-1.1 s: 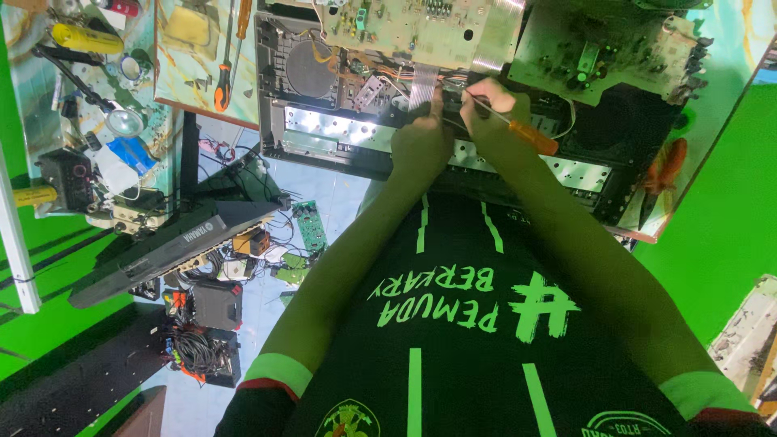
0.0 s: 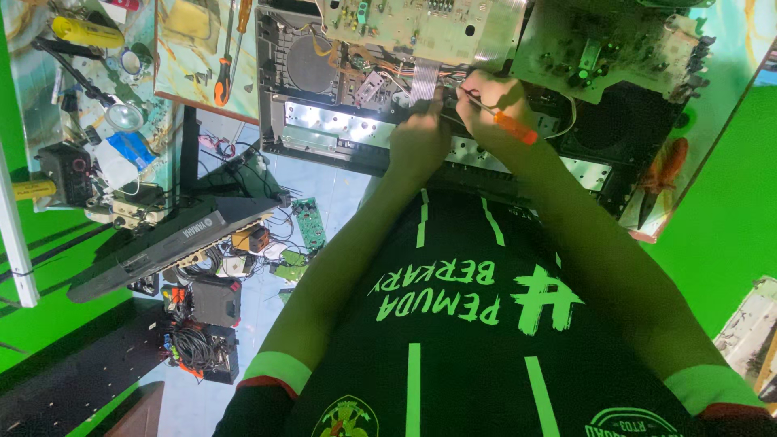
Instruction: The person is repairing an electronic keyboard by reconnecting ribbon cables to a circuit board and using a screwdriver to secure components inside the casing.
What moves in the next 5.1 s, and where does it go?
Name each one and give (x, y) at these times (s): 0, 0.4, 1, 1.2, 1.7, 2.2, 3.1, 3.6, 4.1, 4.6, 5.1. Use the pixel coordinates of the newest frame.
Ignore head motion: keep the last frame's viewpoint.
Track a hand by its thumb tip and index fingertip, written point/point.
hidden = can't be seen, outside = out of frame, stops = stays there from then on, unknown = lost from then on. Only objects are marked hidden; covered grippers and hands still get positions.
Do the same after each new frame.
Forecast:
orange-handled screwdriver: (498, 117) (510, 115) (527, 122) (518, 146) (550, 96) (536, 121) stops
left hand: (445, 121)/(440, 77) (450, 119)/(440, 78) (450, 114)/(439, 77) (452, 107)/(452, 96) (437, 111)/(451, 103) (442, 112)/(453, 103) (435, 104)/(435, 93) (448, 99)/(453, 103) (442, 107)/(446, 110) (409, 88)/(412, 87) (411, 81)/(418, 59)
right hand: (458, 94)/(462, 94) (466, 95)/(465, 95) (471, 96)/(475, 97) (472, 102)/(475, 105) (481, 114)/(481, 103) (499, 138)/(513, 155) (439, 89)/(439, 84) (448, 99)/(451, 99) (447, 103)/(440, 102) (449, 89)/(447, 86) (445, 80)/(442, 83)

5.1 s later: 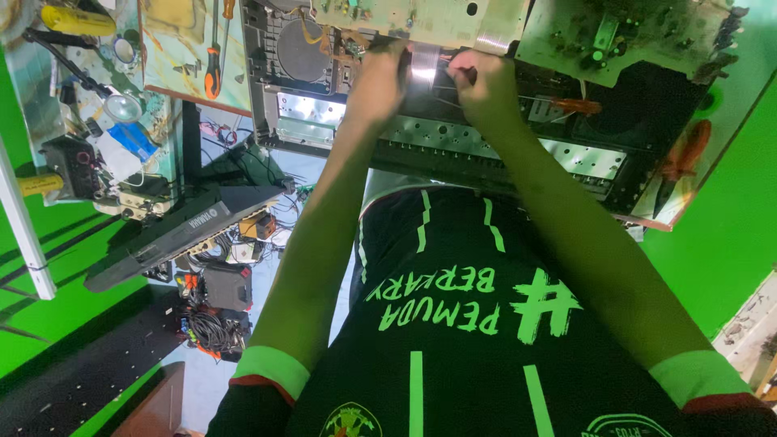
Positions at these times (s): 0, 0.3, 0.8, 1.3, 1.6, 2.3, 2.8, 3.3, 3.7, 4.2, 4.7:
left hand: (409, 60)/(416, 35) (412, 62)/(411, 47) (418, 50)/(417, 37) (428, 48)/(416, 36) (425, 48)/(417, 33) (417, 57)/(416, 37) (413, 66)/(409, 44) (413, 62)/(410, 36) (414, 60)/(410, 37) (411, 57)/(407, 32) (424, 93)/(423, 93)
right hand: (446, 58)/(443, 61) (440, 53)/(435, 57) (444, 55)/(437, 52) (440, 55)/(441, 53) (443, 58)/(436, 45) (448, 74)/(439, 46) (447, 90)/(442, 50) (445, 92)/(443, 53) (441, 87)/(440, 51) (445, 81)/(439, 48) (482, 100)/(485, 86)

